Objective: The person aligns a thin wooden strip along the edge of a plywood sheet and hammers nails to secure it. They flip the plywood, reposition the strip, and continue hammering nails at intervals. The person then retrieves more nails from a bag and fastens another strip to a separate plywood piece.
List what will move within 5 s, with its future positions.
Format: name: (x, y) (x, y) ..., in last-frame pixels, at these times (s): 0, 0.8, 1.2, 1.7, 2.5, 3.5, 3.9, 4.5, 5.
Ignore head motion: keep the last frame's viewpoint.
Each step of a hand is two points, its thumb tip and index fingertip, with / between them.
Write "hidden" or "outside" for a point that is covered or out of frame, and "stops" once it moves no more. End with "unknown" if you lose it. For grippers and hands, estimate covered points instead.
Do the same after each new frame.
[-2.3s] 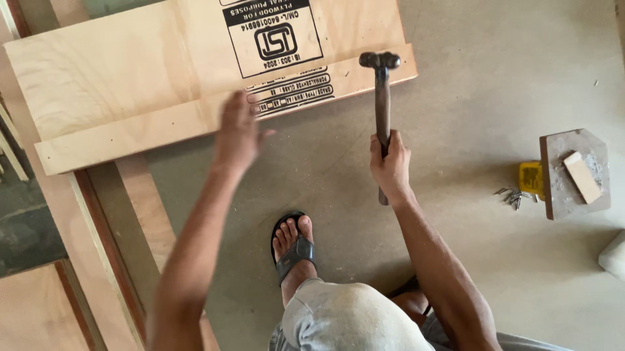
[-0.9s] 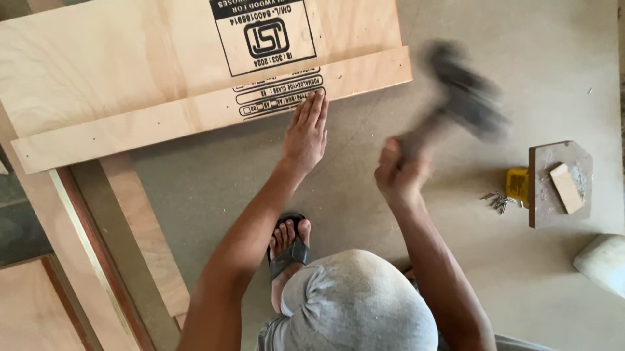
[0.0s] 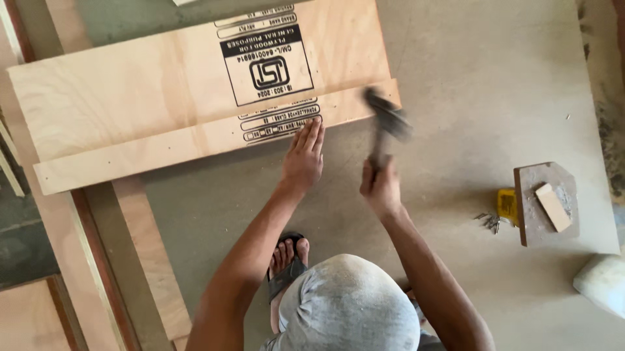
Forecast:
ball-peen hammer with wooden handle: (381, 144) (365, 135) (375, 137) (356, 132) (383, 140) (326, 138) (323, 136) (332, 124) (341, 162)
left hand: (320, 152)/(321, 123) (310, 148)/(320, 122) (310, 147)/(321, 121) (302, 151)/(319, 123) (283, 161)/(277, 129) (276, 164)/(274, 131) (278, 167)/(275, 134) (272, 162)/(271, 131) (272, 154)/(265, 125)
right hand: (365, 163)/(373, 159) (360, 161)/(371, 160) (363, 160)/(372, 156) (361, 157)/(371, 158) (341, 161)/(344, 163) (329, 158)/(339, 153) (327, 161)/(338, 156) (329, 159)/(338, 153) (326, 175)/(334, 179)

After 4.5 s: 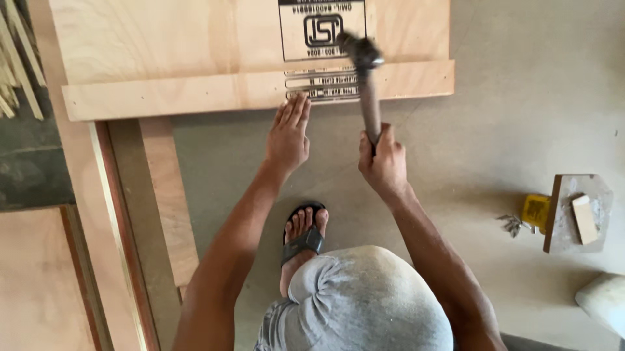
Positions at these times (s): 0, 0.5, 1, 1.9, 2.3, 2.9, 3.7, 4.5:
ball-peen hammer with wooden handle: (370, 105) (368, 146) (363, 183) (363, 183) (363, 183) (363, 183) (363, 183) (356, 185)
stamped plywood panel with nailed edge strip: (254, 35) (254, 35) (244, 40) (271, 36) (345, 30) (362, 31) (357, 41) (341, 48)
left hand: (301, 133)/(308, 99) (304, 124)/(304, 92) (290, 103)/(240, 61) (253, 110)/(211, 66) (246, 108)/(205, 65) (206, 105)/(216, 73) (245, 92)/(190, 61) (222, 110)/(200, 71)
right hand: (366, 141)/(376, 136) (357, 157)/(363, 162) (320, 120)/(334, 74) (321, 107)/(329, 59) (401, 103)/(416, 59) (420, 102)/(435, 58) (409, 103)/(436, 56) (324, 173)/(328, 150)

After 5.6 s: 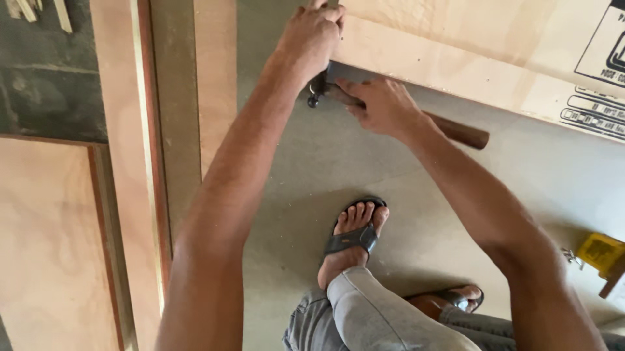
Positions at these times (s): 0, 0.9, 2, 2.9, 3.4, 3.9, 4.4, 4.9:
ball-peen hammer with wooden handle: (391, 112) (391, 115) (387, 142) stops
stamped plywood panel with nailed edge strip: (498, 47) (509, 49) (515, 48) (555, 8) (562, 13) (566, 70) (539, 87) (551, 87)
left hand: (334, 31)/(333, 26) (327, 32)/(332, 24) (322, 38)/outside unknown
right hand: (346, 109)/(334, 79) (352, 113)/(347, 94) (376, 140)/(390, 108) (470, 52)/(476, 58) (468, 73)/(481, 65) (400, 108)/(400, 76) (377, 101)/(363, 62) (529, 131)/(541, 115)

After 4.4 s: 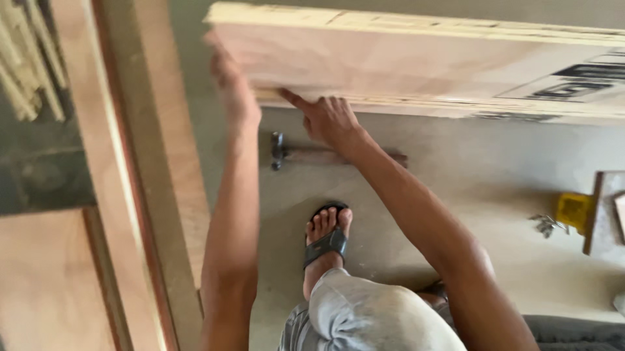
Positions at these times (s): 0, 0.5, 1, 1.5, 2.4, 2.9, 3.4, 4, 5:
stamped plywood panel with nailed edge strip: (439, 66) (454, 64) (440, 65) (442, 68) (452, 76) (449, 72) (447, 70) (430, 70) (441, 68)
left hand: (213, 47)/(218, 30) (207, 59)/(194, 46) (208, 57)/(195, 41) (322, 109)/(298, 88) (350, 124)/(370, 95) (351, 121)/(373, 95) (352, 117)/(373, 92) (356, 116)/(375, 90) (354, 115)/(368, 90)
right hand: (310, 115)/(283, 85) (455, 107)/(460, 90) (438, 109)/(474, 98) (423, 113)/(466, 98) (381, 113)/(424, 94) (424, 121)/(453, 108) (388, 103)/(429, 87) (498, 112)/(550, 96) (490, 105)/(487, 107)

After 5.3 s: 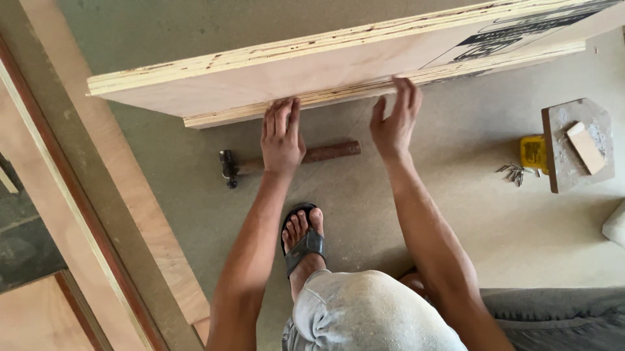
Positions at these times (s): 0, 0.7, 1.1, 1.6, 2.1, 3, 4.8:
stamped plywood panel with nailed edge strip: (361, 59) (344, 31) (356, 36) (342, 41) (322, 47) (308, 47) outside
left hand: (291, 125)/(296, 98) (287, 106)/(276, 80) (303, 114)/(274, 78) (296, 120)/(266, 86) (349, 100)/(326, 49) (344, 102)/(323, 57) unknown
right hand: (384, 95)/(390, 79) (346, 96)/(362, 66) (342, 108)/(353, 58) (336, 110)/(350, 57) (478, 26)/(525, 19) (516, 47)/(538, 50) outside

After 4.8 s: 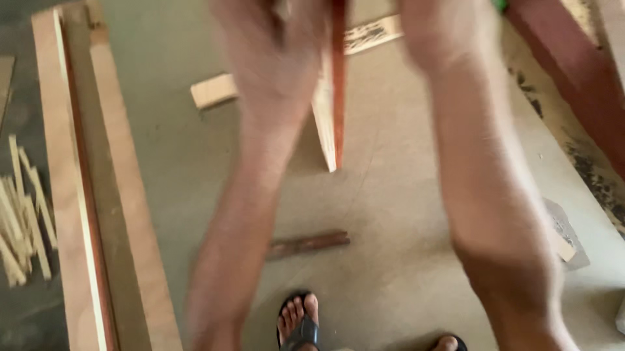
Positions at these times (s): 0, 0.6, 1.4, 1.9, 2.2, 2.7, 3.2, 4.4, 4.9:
stamped plywood panel with nailed edge strip: (329, 68) (173, 138) (316, 112) (302, 151) stops
long narrow plywood strip: (344, 43) (344, 43) (344, 43) (344, 43) outside outside (210, 74) (274, 131) (283, 135)
left hand: outside/(287, 9) (123, 194)/(114, 205) (258, 138)/(257, 164) (271, 70)/(257, 50) (278, 62)/(260, 27) (244, 53)/(223, 13) (272, 108)/(268, 98) (245, 171)/(245, 165) (257, 175)/(261, 173)
right hand: (330, 2)/outside (292, 170)/(277, 127) (351, 156)/(345, 123) (312, 110)/(332, 90) (311, 107)/(330, 86) (309, 113)/(331, 95) (294, 89)/(289, 71) (324, 143)/(316, 118) (335, 151)/(321, 122)

